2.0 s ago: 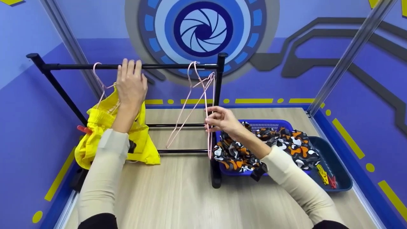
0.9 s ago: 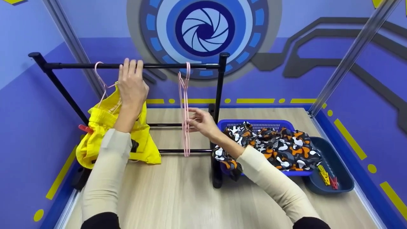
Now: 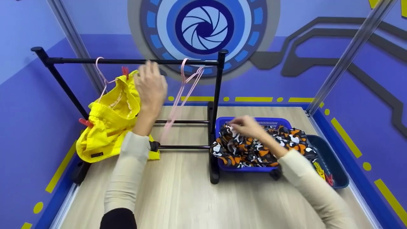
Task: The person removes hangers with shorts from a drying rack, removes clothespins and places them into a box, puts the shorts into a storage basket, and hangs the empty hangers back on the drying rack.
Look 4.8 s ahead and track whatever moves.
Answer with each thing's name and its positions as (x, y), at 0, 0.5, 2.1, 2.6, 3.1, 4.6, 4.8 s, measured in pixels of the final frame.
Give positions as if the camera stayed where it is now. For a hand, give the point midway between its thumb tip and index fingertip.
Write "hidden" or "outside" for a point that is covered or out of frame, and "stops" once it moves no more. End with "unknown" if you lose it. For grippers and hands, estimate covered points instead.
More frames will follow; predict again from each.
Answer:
orange, black and white camouflage shorts: (261, 148) (258, 146) (264, 103) (269, 120) (259, 140) (258, 144) (257, 144)
left hand: (162, 73) (237, 122) (254, 73) (251, 92) (234, 112) (243, 151) (241, 143)
right hand: (232, 128) (268, 136) unknown

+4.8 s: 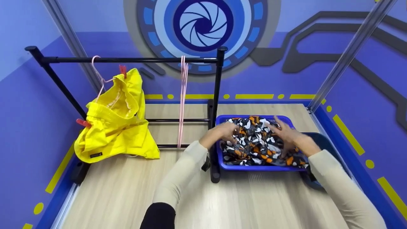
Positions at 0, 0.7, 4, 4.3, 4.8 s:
orange, black and white camouflage shorts: (258, 143) (252, 142) hidden (246, 147) (246, 147)
left hand: (242, 141) (240, 142) (151, 89) (124, 62) (116, 60)
right hand: (273, 143) (266, 152) unknown

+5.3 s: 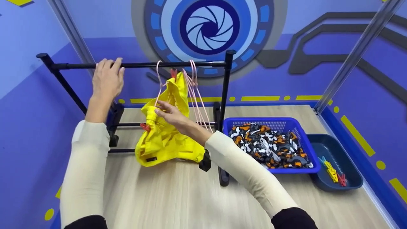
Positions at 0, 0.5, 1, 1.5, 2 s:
yellow shorts: (167, 129) (169, 132) (163, 136) (169, 143) (185, 137)
pink wire hanger: (160, 95) (160, 96) (151, 92) (157, 92) (170, 92)
red clothespin: (146, 127) (153, 130) (148, 137) (172, 151) (244, 177)
red clothespin: (174, 74) (166, 77) (156, 73) (151, 77) (141, 76)
right hand: (158, 108) (157, 108) (149, 109) (157, 116) (181, 116)

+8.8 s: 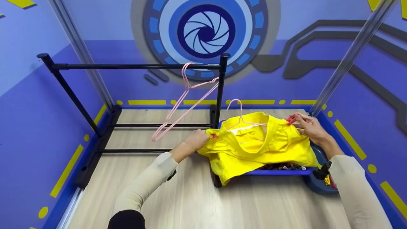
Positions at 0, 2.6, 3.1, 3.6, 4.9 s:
red clothespin: (292, 119) (329, 172) stops
red clothespin: (214, 135) (214, 135) (214, 135) (215, 134) (223, 126)

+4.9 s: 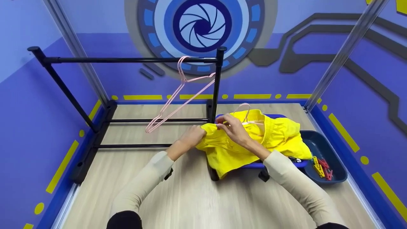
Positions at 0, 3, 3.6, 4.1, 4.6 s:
pink wire hanger: (247, 122) (247, 122) (247, 122) (249, 121) (245, 109)
red clothespin: (220, 120) (322, 162) hidden hidden hidden
left hand: (204, 138) (203, 138) (204, 137) (224, 132) (215, 125)
right hand: (219, 125) (321, 142) (267, 123) (271, 129) (289, 118)

